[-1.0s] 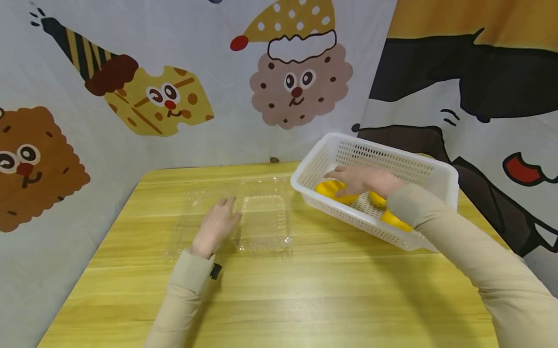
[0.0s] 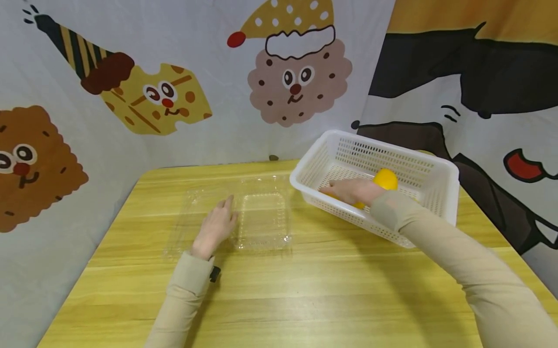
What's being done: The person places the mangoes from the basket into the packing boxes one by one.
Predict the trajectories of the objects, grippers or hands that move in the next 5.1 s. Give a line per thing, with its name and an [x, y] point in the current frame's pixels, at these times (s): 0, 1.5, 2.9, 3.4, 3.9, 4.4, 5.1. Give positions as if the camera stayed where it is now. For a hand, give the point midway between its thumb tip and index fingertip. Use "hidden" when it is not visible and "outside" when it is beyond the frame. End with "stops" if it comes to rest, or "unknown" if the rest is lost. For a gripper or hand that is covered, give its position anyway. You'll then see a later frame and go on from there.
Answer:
yellow mango: [340, 196] [288, 174] [252, 205] stops
right hand: [325, 186] [275, 167] [255, 191] [256, 191] [260, 174] [297, 152] [362, 161]

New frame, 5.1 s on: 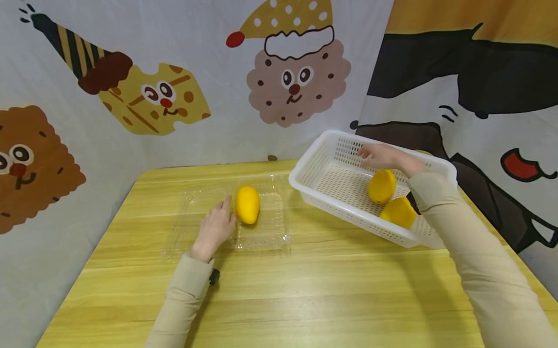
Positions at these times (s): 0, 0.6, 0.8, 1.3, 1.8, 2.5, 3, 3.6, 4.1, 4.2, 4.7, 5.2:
yellow mango: [382, 187] [380, 188] [380, 189] [380, 190] [376, 190] [355, 179] [332, 168] [298, 163] [272, 174] [268, 177] [267, 191] [263, 193]
right hand: [361, 161] [384, 186] [381, 192] [377, 193] [371, 189] [348, 179] [325, 168] [292, 164] [268, 173] [265, 176] [264, 187] [264, 189]

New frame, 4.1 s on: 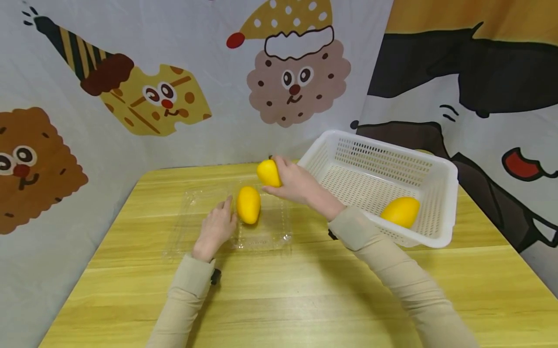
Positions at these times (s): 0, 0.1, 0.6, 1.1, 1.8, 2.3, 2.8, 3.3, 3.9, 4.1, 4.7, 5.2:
yellow mango: [272, 174] [268, 177] [267, 191] [263, 193] [268, 199] [273, 201] stops
right hand: [268, 173] [265, 176] [265, 187] [265, 189] [268, 194] [273, 179] [315, 173] [364, 191] [394, 213] [397, 219] [403, 223] [393, 215]

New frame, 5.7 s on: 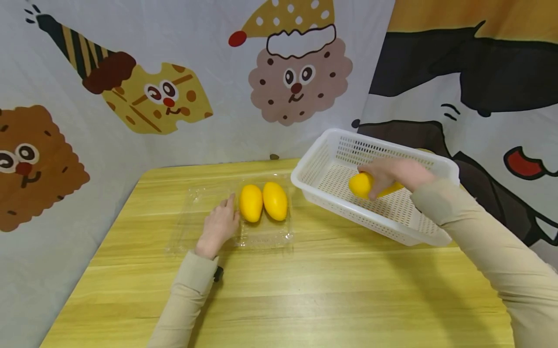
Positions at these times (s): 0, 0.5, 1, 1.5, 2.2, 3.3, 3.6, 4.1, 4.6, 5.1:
yellow mango: [373, 186] [347, 168] [295, 188] [264, 215] [262, 226] [262, 234] stops
left hand: [237, 203] [237, 203] [237, 203] [237, 203] [237, 203] [202, 205] unknown
right hand: [367, 187] [341, 172] [291, 191] [262, 215] [258, 226] [287, 203] [286, 207] [281, 213] [278, 217] [275, 219]

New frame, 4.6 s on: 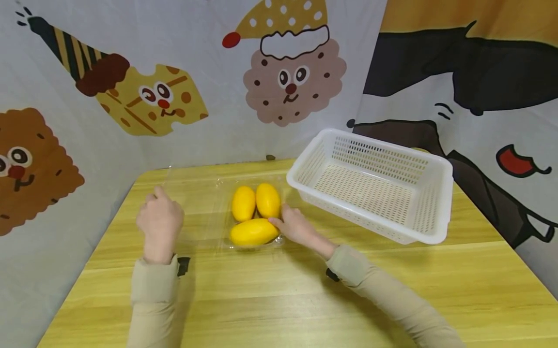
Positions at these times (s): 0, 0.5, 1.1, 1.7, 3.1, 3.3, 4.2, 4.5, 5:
clear plastic clamshell box: [254, 215] [249, 216] [247, 215] [245, 216] stops
left hand: [163, 198] [203, 187] [242, 191] [231, 199] [224, 201] stops
right hand: [274, 218] [271, 220] [268, 221] [270, 213] [263, 185] [264, 185] [263, 184] [268, 189] [269, 236]

